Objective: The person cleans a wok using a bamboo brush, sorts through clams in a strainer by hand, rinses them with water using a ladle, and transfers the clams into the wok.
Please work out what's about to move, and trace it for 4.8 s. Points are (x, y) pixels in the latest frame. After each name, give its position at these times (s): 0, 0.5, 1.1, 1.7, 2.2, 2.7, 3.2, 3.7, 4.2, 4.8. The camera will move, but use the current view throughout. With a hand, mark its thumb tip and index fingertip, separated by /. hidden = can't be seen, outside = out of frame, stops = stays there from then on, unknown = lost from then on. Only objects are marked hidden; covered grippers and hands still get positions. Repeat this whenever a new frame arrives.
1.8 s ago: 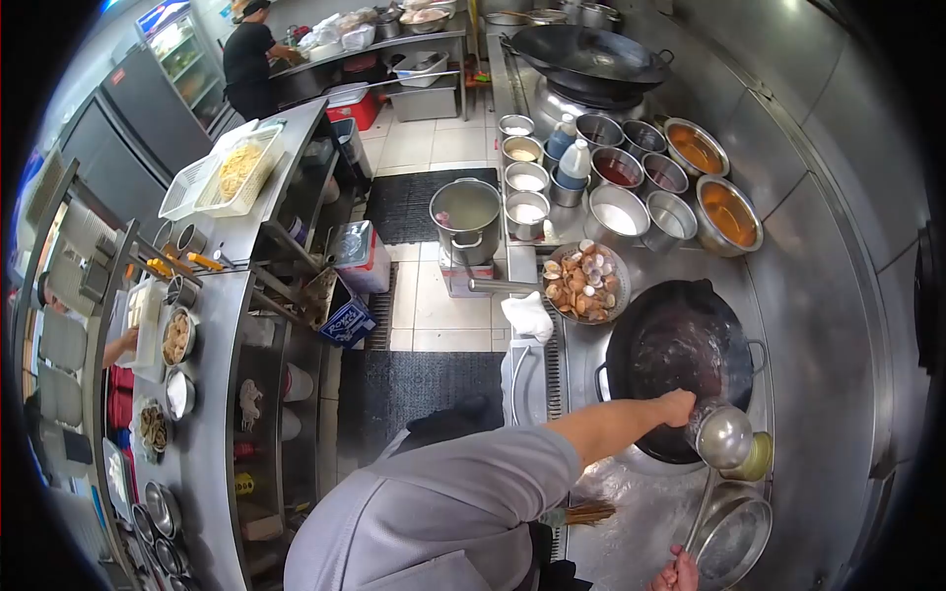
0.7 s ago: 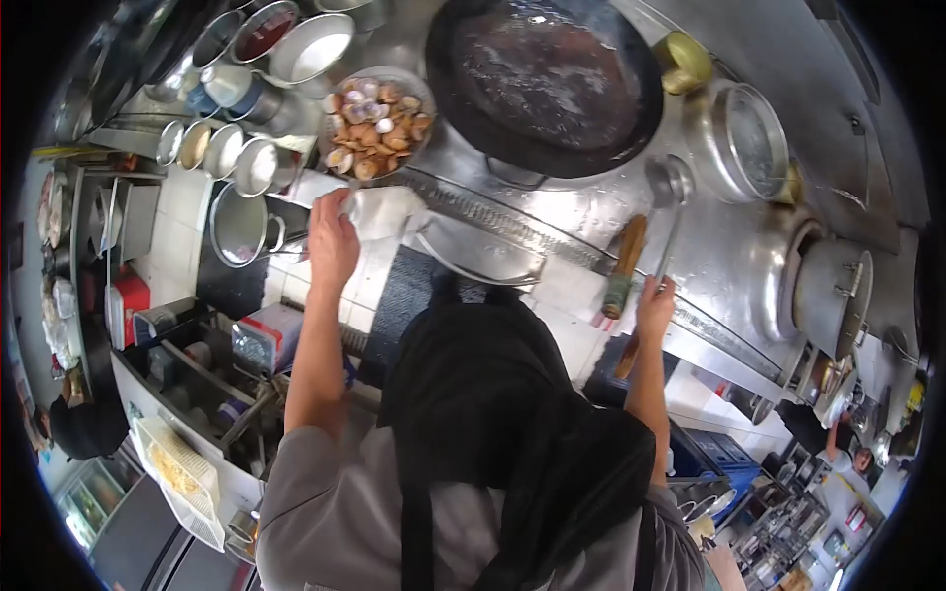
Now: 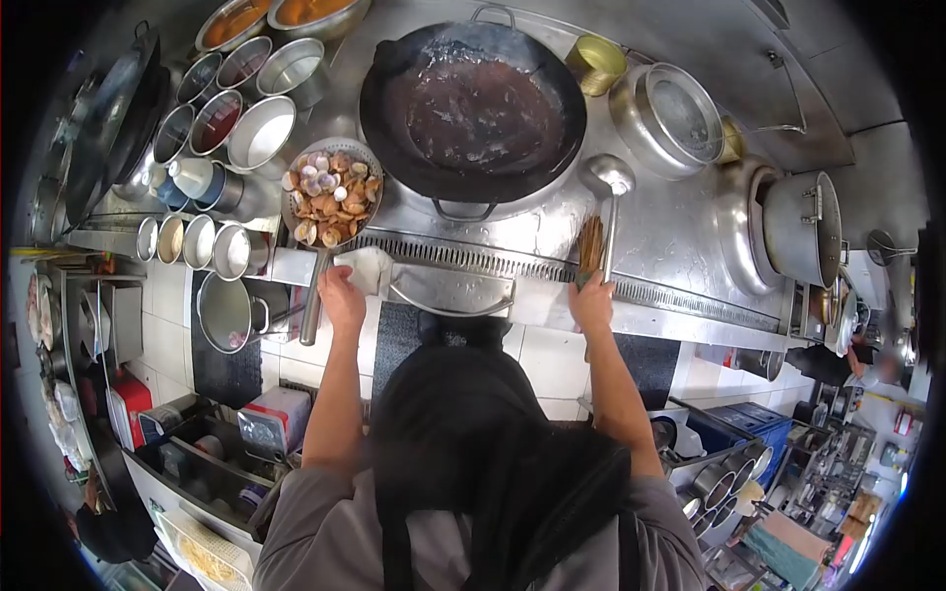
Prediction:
bamboo wok brush: (590, 254) (617, 256) (591, 270) (536, 126) (529, 93) (448, 168) (531, 171) (588, 76) (516, 101) (470, 78)
small white cloth: (365, 270) (372, 269) (343, 266) (401, 235) (438, 210) (431, 204) (431, 204) (434, 207) stops
left hand: (346, 282)/(344, 268) (370, 278)/(349, 259) (312, 260)/(349, 229) (376, 224)/(409, 222) (454, 208)/(447, 197) (442, 197)/(445, 193) (442, 198)/(445, 196) (450, 200)/(451, 195) (447, 208)/(450, 203) (449, 208)/(449, 205)
right hand: (571, 284)/(598, 280) (584, 300)/(627, 277) (579, 320)/(610, 293) (558, 173)/(572, 142) (542, 118)/(550, 94) (487, 187)/(472, 157) (569, 181)/(569, 165) (608, 109)/(608, 82) (530, 117)/(533, 97) (476, 99)/(490, 84)

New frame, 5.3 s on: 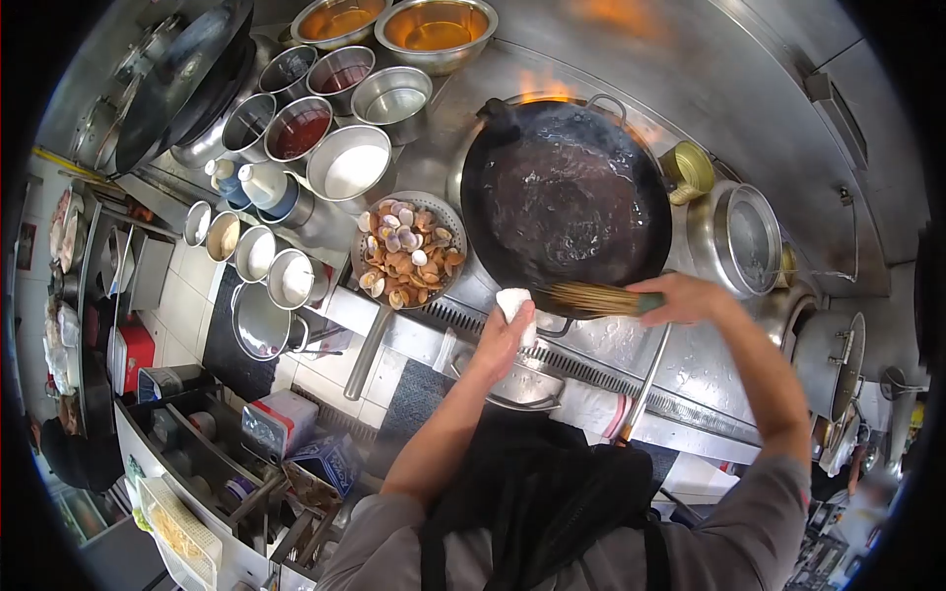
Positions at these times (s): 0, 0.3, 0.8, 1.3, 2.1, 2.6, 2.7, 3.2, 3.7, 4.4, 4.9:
black wok: (565, 208) (564, 207) (566, 205) (561, 197) (572, 202) (573, 207) (571, 208) (572, 225) (643, 233) (667, 244) (558, 195)
bamboo wok brush: (603, 300) (495, 204) (520, 154) (575, 207) (523, 247) (695, 355) (621, 397) (634, 384) (659, 285) (655, 358) (674, 359)
small white cloth: (516, 313) (514, 310) (518, 307) (518, 299) (531, 304) (529, 322) (522, 327) (546, 382) (583, 414) (569, 392) (492, 311)
left hand: (528, 304)/(530, 302) (531, 302)/(528, 302) (535, 311)/(528, 302) (534, 314)/(532, 298) (535, 310)/(536, 305) (540, 312)/(538, 305) (539, 311)/(535, 299) (558, 342)/(535, 326) (596, 374)/(568, 347) (584, 370)/(563, 327) (522, 291)/(510, 281)
right hand: (634, 327)/(621, 288) (519, 249)/(525, 223) (517, 174)/(522, 171) (581, 246)/(593, 221) (551, 283)/(551, 244) (661, 392)/(701, 374) (605, 434)/(635, 410) (622, 413)/(641, 394) (669, 284)/(653, 285) (657, 357)/(647, 336) (619, 374)/(639, 356)

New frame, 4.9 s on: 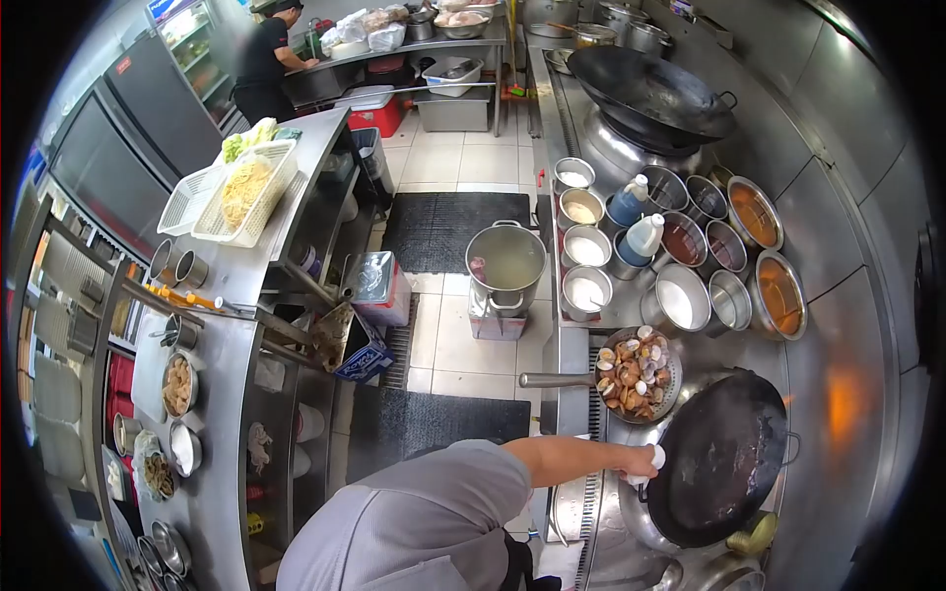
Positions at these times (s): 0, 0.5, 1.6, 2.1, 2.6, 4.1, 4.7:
bamboo wok brush: outside outside (591, 574) hidden hidden hidden (591, 575)
small white cloth: (650, 462) (639, 465) (591, 426) stops
left hand: (653, 474)/(649, 462) (654, 480)/(651, 477) (578, 438)/(600, 420) (564, 442)/(569, 407) (497, 475)/(491, 467) (518, 340)/(513, 343) (503, 335)/(504, 341)
right hand: (611, 574)/(627, 580) outside (582, 579)/(594, 584) (594, 508)/(620, 492) (557, 488)/(549, 480) (519, 423)/(523, 421) (499, 455)/(512, 448)

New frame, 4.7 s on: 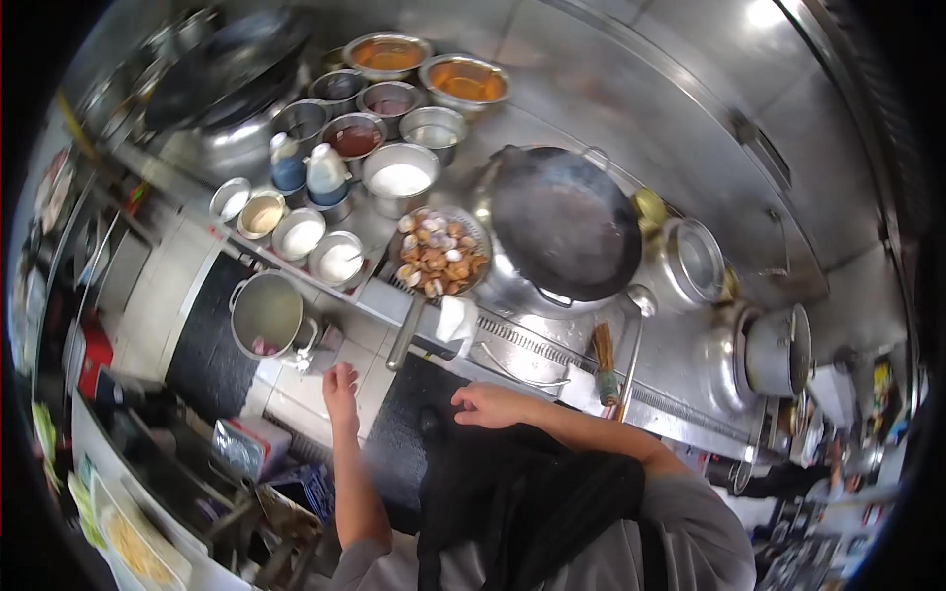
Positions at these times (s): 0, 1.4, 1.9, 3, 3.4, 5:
long steel ladle with wooden handle: (634, 352) (678, 349) (725, 342) (709, 296) (728, 310) hidden
left hand: (340, 365)/(345, 365) (565, 298)/(565, 310) (567, 290)/(565, 311) (576, 343)/(569, 333) (571, 316)/(570, 301) unknown
right hand: (458, 420)/(455, 404) (658, 372)/(659, 365) (701, 356)/(699, 358) (702, 294)/(698, 297) (730, 311)/(724, 312) unknown

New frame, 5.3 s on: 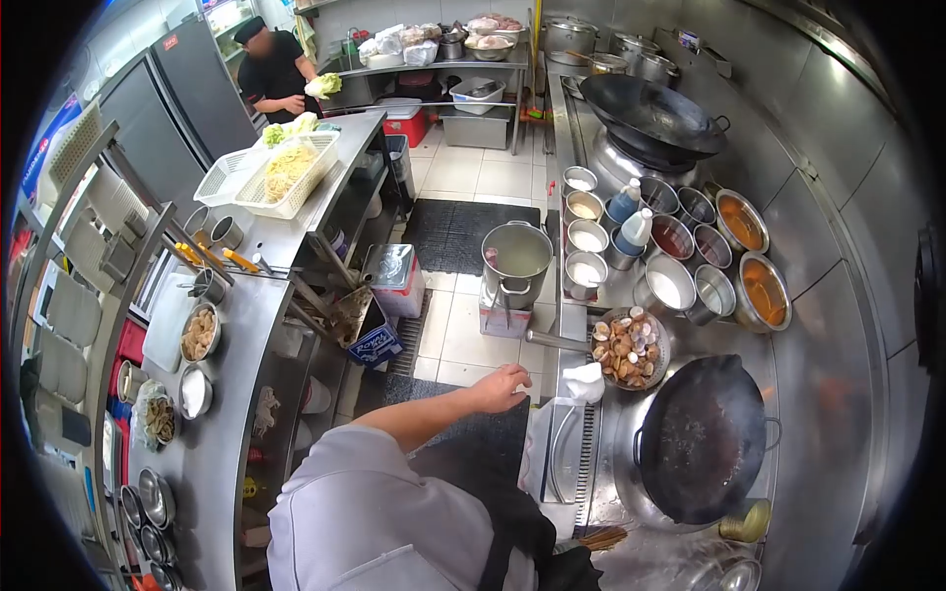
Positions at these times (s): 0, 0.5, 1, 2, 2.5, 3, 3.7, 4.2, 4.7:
long steel ladle with wooden handle: hidden (699, 526) (713, 520) outside outside (694, 590) (716, 511) hidden hidden
left hand: (522, 396)/(527, 385) (464, 370)/(468, 361) (478, 392)/(484, 384) (493, 383)/(490, 385) (607, 458)/(622, 451) (622, 470)/(644, 460) (597, 400)/(592, 358) unknown
right hand: (684, 512)/(677, 510) (689, 502)/(684, 500) (699, 519)/(695, 525) outside outside outside (670, 536)/(677, 542) unknown

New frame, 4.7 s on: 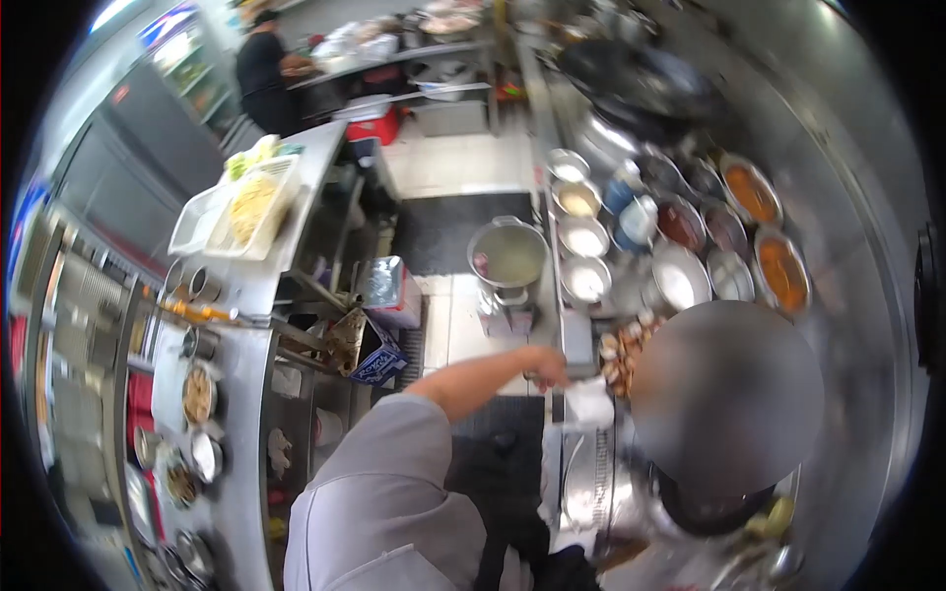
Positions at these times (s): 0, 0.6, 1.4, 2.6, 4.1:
metal strainer of clams: (625, 356) (638, 359) (643, 411) outside outside
left hand: (566, 389)/(557, 381) (579, 395)/(571, 392) (532, 474)/(531, 464) outside unknown
right hand: (696, 581)/(696, 587) outside outside outside unknown

